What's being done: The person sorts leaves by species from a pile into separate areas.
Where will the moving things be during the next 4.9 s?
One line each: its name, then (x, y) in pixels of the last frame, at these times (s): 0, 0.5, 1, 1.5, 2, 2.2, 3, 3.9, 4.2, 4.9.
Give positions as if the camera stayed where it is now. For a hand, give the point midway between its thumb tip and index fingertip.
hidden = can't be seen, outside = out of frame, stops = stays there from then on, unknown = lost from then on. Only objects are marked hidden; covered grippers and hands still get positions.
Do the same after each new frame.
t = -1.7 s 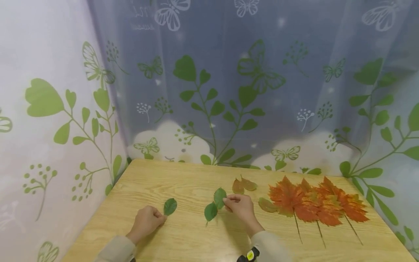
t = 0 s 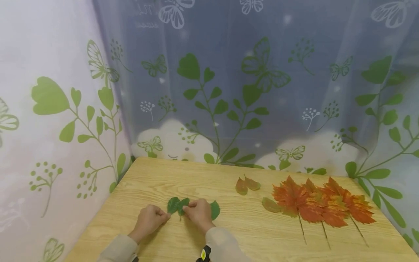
small green leaf: (215, 210) (215, 210) (215, 210) (215, 210) (213, 210) (213, 210) (210, 209) (213, 196) (202, 193) (192, 202)
right hand: (187, 202) (199, 189) (213, 206) (210, 219) (210, 219) (210, 219) (215, 219) (209, 206) (201, 204) (192, 210)

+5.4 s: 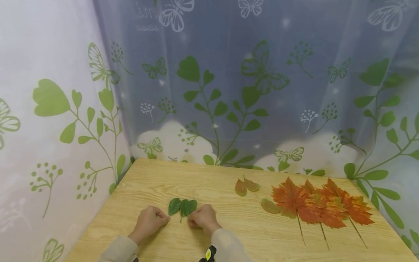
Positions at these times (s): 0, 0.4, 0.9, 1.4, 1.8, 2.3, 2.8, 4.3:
left hand: (170, 216) (170, 216) (170, 216) (170, 216) (170, 216) (170, 216) (170, 216) (236, 181)
right hand: (191, 214) (190, 214) (194, 207) (239, 187) (269, 190) (277, 202) stops

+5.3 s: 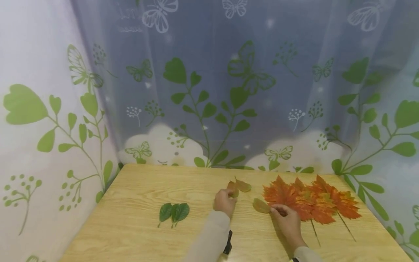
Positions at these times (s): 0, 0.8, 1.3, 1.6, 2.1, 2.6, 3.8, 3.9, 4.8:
small orange leaf: (233, 189) (232, 188) (232, 187) (231, 183) (226, 184) (217, 210) (212, 212) stops
left hand: (235, 192) (234, 191) (229, 181) (227, 175) (222, 173) (216, 196) (208, 199) (206, 202) (208, 217)

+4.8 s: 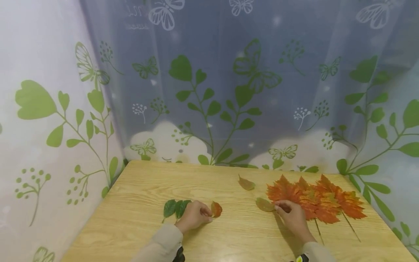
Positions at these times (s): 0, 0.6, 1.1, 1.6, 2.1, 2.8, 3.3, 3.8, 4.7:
small orange leaf: (264, 205) (265, 205) (265, 205) (265, 204) (259, 195) (238, 200) (236, 205) (235, 205) (225, 210)
right hand: (271, 201) (273, 202) (272, 204) (271, 203) (265, 198) (245, 201) (242, 207) (238, 209) (227, 216)

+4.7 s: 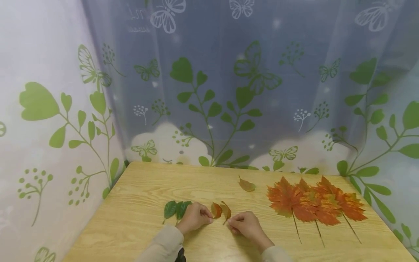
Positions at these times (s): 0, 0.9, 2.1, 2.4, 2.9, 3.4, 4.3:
right hand: (227, 217) (223, 212) (254, 184) (253, 185) (252, 185) (254, 185) (257, 176)

